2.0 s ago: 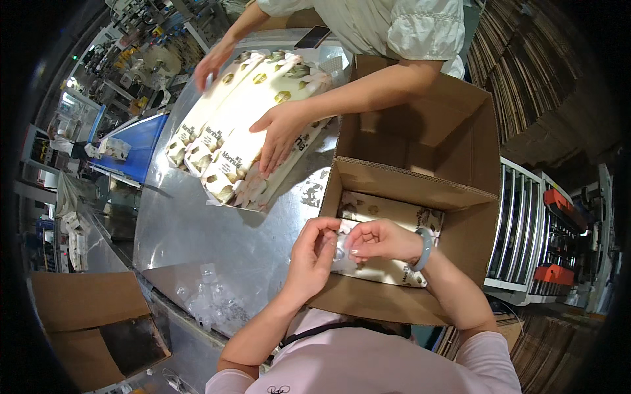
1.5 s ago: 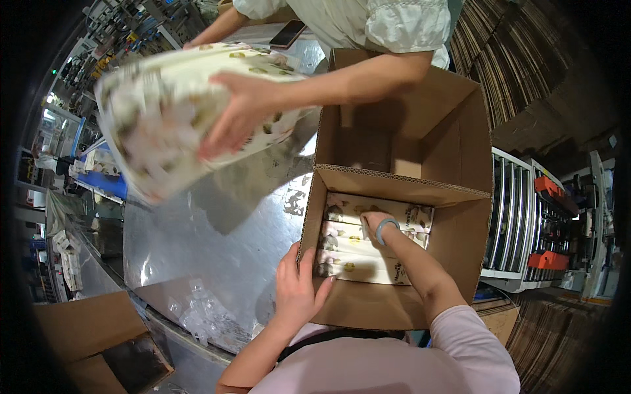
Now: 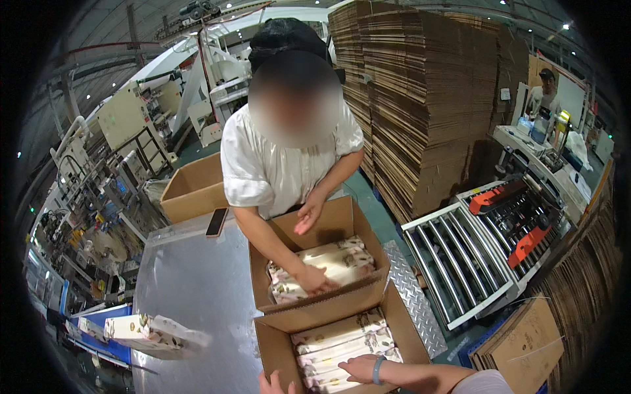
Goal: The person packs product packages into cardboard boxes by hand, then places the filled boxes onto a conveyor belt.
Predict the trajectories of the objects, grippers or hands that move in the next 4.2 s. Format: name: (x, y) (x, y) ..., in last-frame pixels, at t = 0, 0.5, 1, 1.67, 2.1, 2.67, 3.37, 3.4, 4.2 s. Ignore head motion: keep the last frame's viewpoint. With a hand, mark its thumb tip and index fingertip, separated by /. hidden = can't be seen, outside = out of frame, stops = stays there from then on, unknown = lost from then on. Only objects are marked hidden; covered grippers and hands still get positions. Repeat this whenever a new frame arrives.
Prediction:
floral tissue pack: (146, 333) (146, 333) (155, 329) (187, 349) (203, 342) (218, 345) (378, 356) (381, 363) (354, 387)
floral tissue pack: (92, 329) (92, 329) (92, 329) (92, 329) (137, 325) (157, 350) (358, 351) (367, 349) (327, 361)
left hand: (291, 384)/(275, 371) (291, 384)/(271, 370) (161, 317)/(140, 306) (228, 379)/(216, 359) (141, 316)/(133, 311) (192, 355)/(190, 346) (305, 393)/(299, 327) (313, 380)/(312, 322) (360, 393)/(358, 351)
right hand: (348, 380)/(344, 369) (347, 380)/(341, 367) (354, 376)/(351, 363) (244, 378)/(234, 350) (215, 366)/(228, 333) (216, 343)/(225, 334) outside/(338, 392) outside/(338, 387) (394, 370)/(398, 342)

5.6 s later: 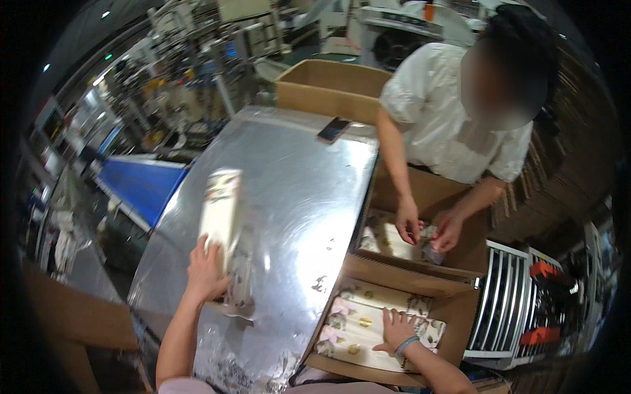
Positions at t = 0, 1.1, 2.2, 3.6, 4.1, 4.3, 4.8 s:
brown cardboard box: (392, 325) (392, 325) (388, 315) (380, 313) (381, 315) (380, 313) (387, 317)
floral tissue pack: (223, 234) (411, 303) (408, 297) hidden hidden hidden hidden
left hand: (226, 271)/(216, 239) (377, 314)/(393, 303) (394, 302)/(400, 285) (350, 319)/(356, 304) (360, 327)/(369, 314) (356, 324)/(364, 310) (363, 326)/(373, 313)
right hand: (373, 347)/(387, 310) (375, 349)/(378, 318) (412, 329)/(425, 308) (429, 323)/(430, 331) (431, 324)/(430, 332) (430, 319)/(429, 326) (435, 318)/(435, 326)

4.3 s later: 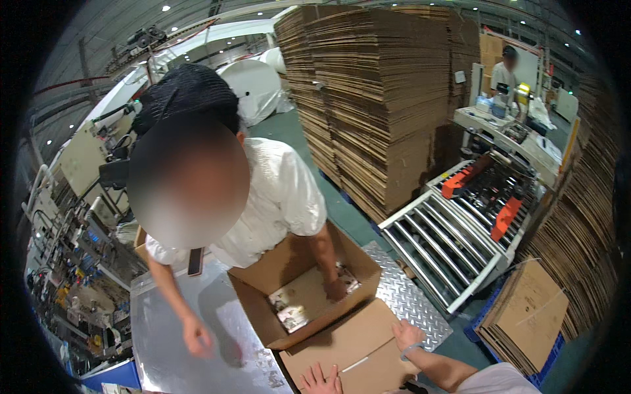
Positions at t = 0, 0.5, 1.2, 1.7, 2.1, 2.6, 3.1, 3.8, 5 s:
brown cardboard box: (350, 357) (358, 354) (360, 362) (360, 359) (368, 351) (367, 354) (371, 356) (375, 354) (354, 357)
left hand: (337, 380)/(333, 367) (344, 377)/(341, 364) (344, 380)/(342, 368) (344, 378)/(342, 366) (347, 376)/(343, 362) (345, 375)/(342, 361) (346, 376)/(343, 362) (346, 375)/(343, 361) (312, 378)/(298, 370)
right hand: (394, 325)/(401, 328) (398, 321)/(406, 324) (400, 323)/(409, 327) (400, 322)/(408, 326) (404, 318)/(412, 323) (403, 318)/(412, 323) (404, 319)/(412, 324) (405, 318)/(414, 323) (396, 312)/(399, 317)

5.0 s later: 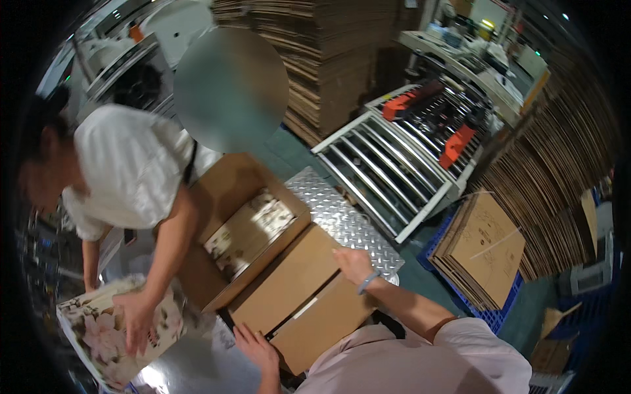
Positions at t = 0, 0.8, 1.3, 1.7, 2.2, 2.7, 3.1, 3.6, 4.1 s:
brown cardboard box: (301, 300) (397, 136) (431, 108) (431, 108) (431, 108) hidden hidden hidden hidden
brown cardboard box: (488, 251) (488, 251) (476, 250) (469, 246) (476, 246) (399, 240) (344, 289) (316, 320) (295, 366)
left hand: (260, 332)/(245, 325) (394, 119)/(377, 116) (347, 292)/(344, 296) (336, 282)/(330, 285) (348, 310)/(344, 311) (360, 288)/(299, 268) (257, 294)/(213, 307) (312, 348)/(273, 319) (260, 358)/(241, 327)
right hand: (335, 251)/(339, 257) (418, 104)/(419, 93) (470, 275)/(476, 279) (453, 275)/(460, 273) (472, 288)/(475, 280) (504, 247)/(474, 233) (413, 252)/(385, 237) (362, 299)/(336, 260) (404, 376)/(376, 357)

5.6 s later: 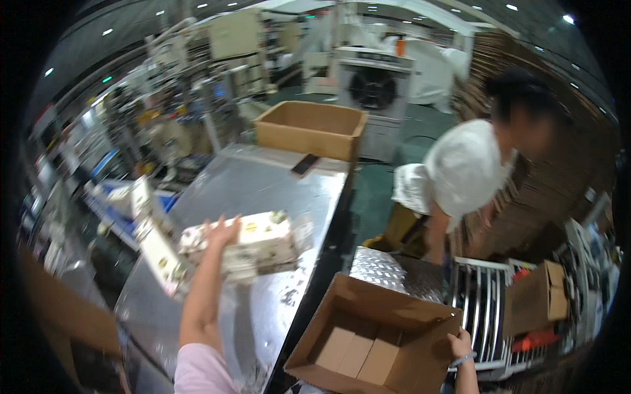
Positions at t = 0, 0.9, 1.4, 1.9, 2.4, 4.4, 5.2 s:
brown cardboard box: (375, 340) (365, 350) (382, 334) (374, 323) (374, 323) (374, 323) (359, 332)
floral tissue pack: (242, 244) (398, 318) (342, 363) stops
floral tissue pack: (163, 261) (163, 261) (163, 261) (212, 263) (248, 246) (375, 347) (348, 345)
floral tissue pack: (120, 200) (120, 200) (120, 200) (120, 200) (205, 249) (397, 322) (354, 325)
left hand: (242, 225)/(228, 220) (336, 347)/(368, 313) (385, 326)/(390, 305) (241, 321)/(236, 304) (209, 260)/(210, 250) (378, 334)/(373, 319) (340, 311)/(342, 295)
right hand: (448, 336)/(448, 325) (443, 324)/(451, 308) (451, 323)/(460, 310) (254, 314)/(274, 295) (254, 264)/(269, 239) (374, 333)/(409, 319) (343, 388)/(330, 370)

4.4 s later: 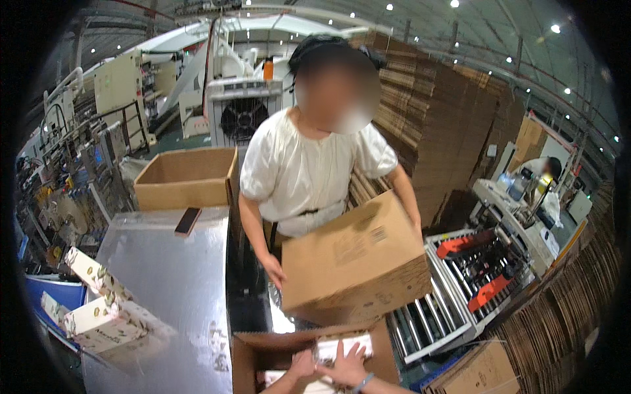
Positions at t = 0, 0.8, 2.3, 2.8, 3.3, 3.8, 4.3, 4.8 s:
brown cardboard box: (315, 362) (301, 380) stops
floral tissue pack: (330, 379) (304, 384) stops
floral tissue pack: (337, 350) (300, 363) stops
small clear plastic hook: hidden hidden outside (299, 382) (322, 370) (317, 375) (312, 379) (304, 372)
left hand: (326, 366)/(314, 354) (272, 367)/(266, 350) outside outside outside outside (154, 360)/(137, 339) outside
right hand: (319, 370)/(347, 343) outside (277, 393)/(276, 391) (322, 368)/(324, 371) (319, 367)/(320, 370) (281, 392)/outside (313, 372)/(317, 373) (308, 370)/(310, 372)

